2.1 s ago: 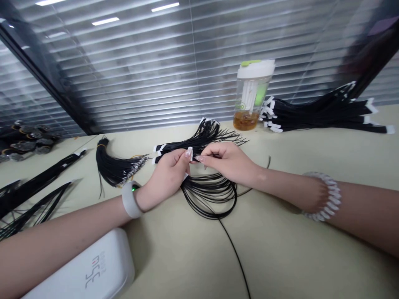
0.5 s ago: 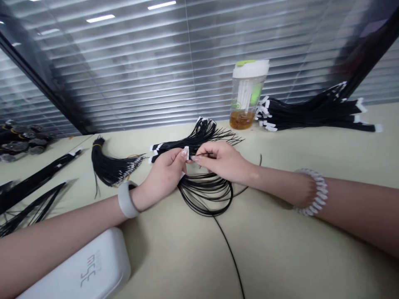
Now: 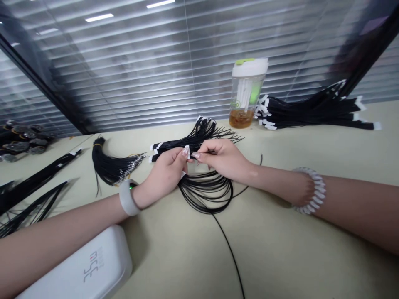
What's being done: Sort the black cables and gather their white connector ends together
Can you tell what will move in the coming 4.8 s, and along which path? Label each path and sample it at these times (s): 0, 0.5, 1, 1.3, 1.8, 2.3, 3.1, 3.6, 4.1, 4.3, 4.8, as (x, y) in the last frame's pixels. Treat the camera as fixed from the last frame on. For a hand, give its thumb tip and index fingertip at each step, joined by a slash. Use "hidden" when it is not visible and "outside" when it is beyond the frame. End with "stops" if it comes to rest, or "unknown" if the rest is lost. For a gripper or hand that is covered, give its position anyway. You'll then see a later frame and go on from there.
black cable harness with white connectors: (206, 189) (207, 192) (205, 185) (203, 173) (194, 158) (198, 165) (206, 186) (204, 194) (206, 199) stops
left hand: (190, 150)/(187, 169) (190, 150)/(188, 169) (187, 147)/(186, 166) (177, 142)/(180, 161) (165, 138)/(172, 154) (171, 138)/(176, 154) (182, 147)/(184, 169) (184, 147)/(183, 172) (189, 150)/(186, 173) (188, 149)/(185, 172) (187, 148)/(186, 170)
right hand: (194, 156)/(200, 162) (193, 156)/(200, 163) (196, 145)/(202, 157) (208, 139)/(211, 141) (230, 154)/(232, 161) (205, 117)/(199, 114) (200, 154)/(206, 159) (203, 154)/(217, 164) (204, 159)/(213, 167) (205, 159)/(211, 165) (210, 157)/(206, 162)

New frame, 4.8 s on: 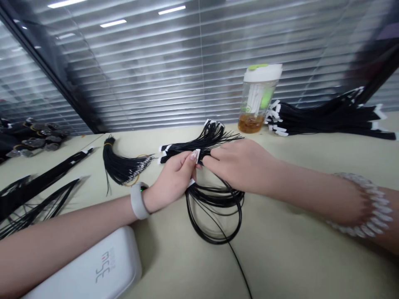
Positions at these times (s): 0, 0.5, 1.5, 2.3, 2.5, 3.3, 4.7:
black cable harness with white connectors: (215, 203) (198, 187) (210, 167) (215, 182) (215, 183) (217, 184) (216, 189)
left hand: (198, 152)/(196, 174) (184, 142)/(188, 152) (183, 142)/(189, 156) (188, 144)/(192, 163) (189, 145)/(193, 163) (192, 145)/(192, 166) (200, 153)/(195, 172)
right hand: (220, 162)/(215, 166) (232, 205)/(228, 217) (247, 79)/(247, 88) (213, 149)/(228, 158) (214, 150)/(230, 159) (212, 152)/(220, 166) (203, 162)/(205, 147)

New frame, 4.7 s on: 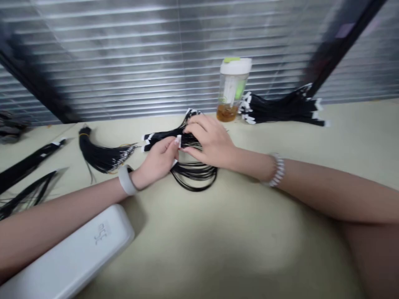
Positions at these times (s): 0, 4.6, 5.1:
right hand: (184, 151)/(186, 137) (288, 95)/(307, 84) outside

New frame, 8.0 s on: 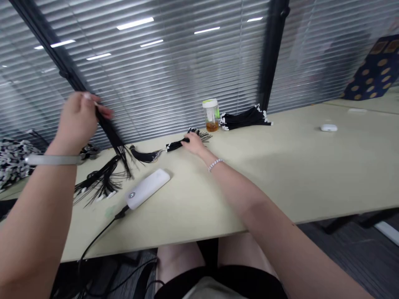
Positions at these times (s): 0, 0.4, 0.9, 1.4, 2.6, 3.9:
black cable harness with loose wire ends: (111, 135) (164, 117) (190, 136) (197, 140) (203, 138) (196, 126)
left hand: (92, 96)/(102, 101) (103, 53)/(119, 56) (177, 127)/(176, 123) (177, 141)/(177, 144) (181, 143)/(178, 145) (171, 133)/(169, 134)
right hand: (182, 141)/(183, 136) (144, 136)/(135, 86) (192, 134)/(188, 134) (208, 140)/(210, 136) (224, 117)/(220, 110) (219, 108)/(219, 105)

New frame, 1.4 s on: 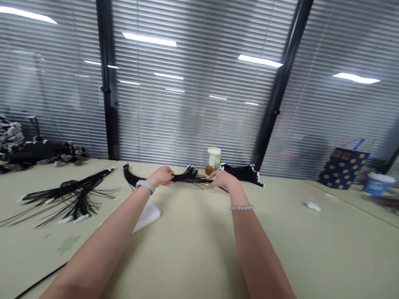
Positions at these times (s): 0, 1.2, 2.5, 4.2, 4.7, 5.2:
black cable harness with loose wire ends: (193, 179) (200, 177) (198, 163) (199, 165) (186, 169) (200, 164)
left hand: (178, 174)/(177, 177) (183, 179)/(178, 179) (176, 165)/(174, 166) (184, 174)/(181, 175) unknown
right hand: (208, 183)/(209, 179) (227, 167)/(224, 159) (225, 158)/(225, 156) (210, 155)/(203, 152) (176, 184)/(171, 192) (224, 143)/(220, 142)

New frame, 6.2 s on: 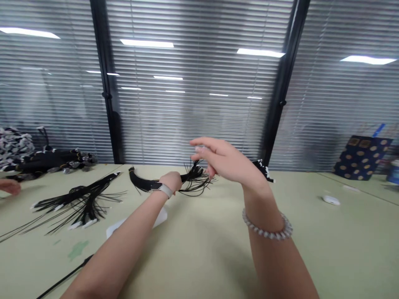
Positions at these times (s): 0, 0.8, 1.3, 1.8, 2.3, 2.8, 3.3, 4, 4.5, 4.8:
black cable harness with loose wire ends: (196, 179) (200, 177) (205, 173) (207, 175) (205, 181) (202, 178) (207, 171) (206, 170) (210, 173) (211, 178)
right hand: (201, 152)/(190, 146) (202, 144)/(187, 137) (221, 137)/(211, 134) (228, 126)/(220, 123) (211, 138)/(204, 133) (215, 134)/(214, 128) (237, 124)/(231, 121) (241, 124)/(236, 119) (261, 126)/(259, 120) (258, 124)/(255, 118)

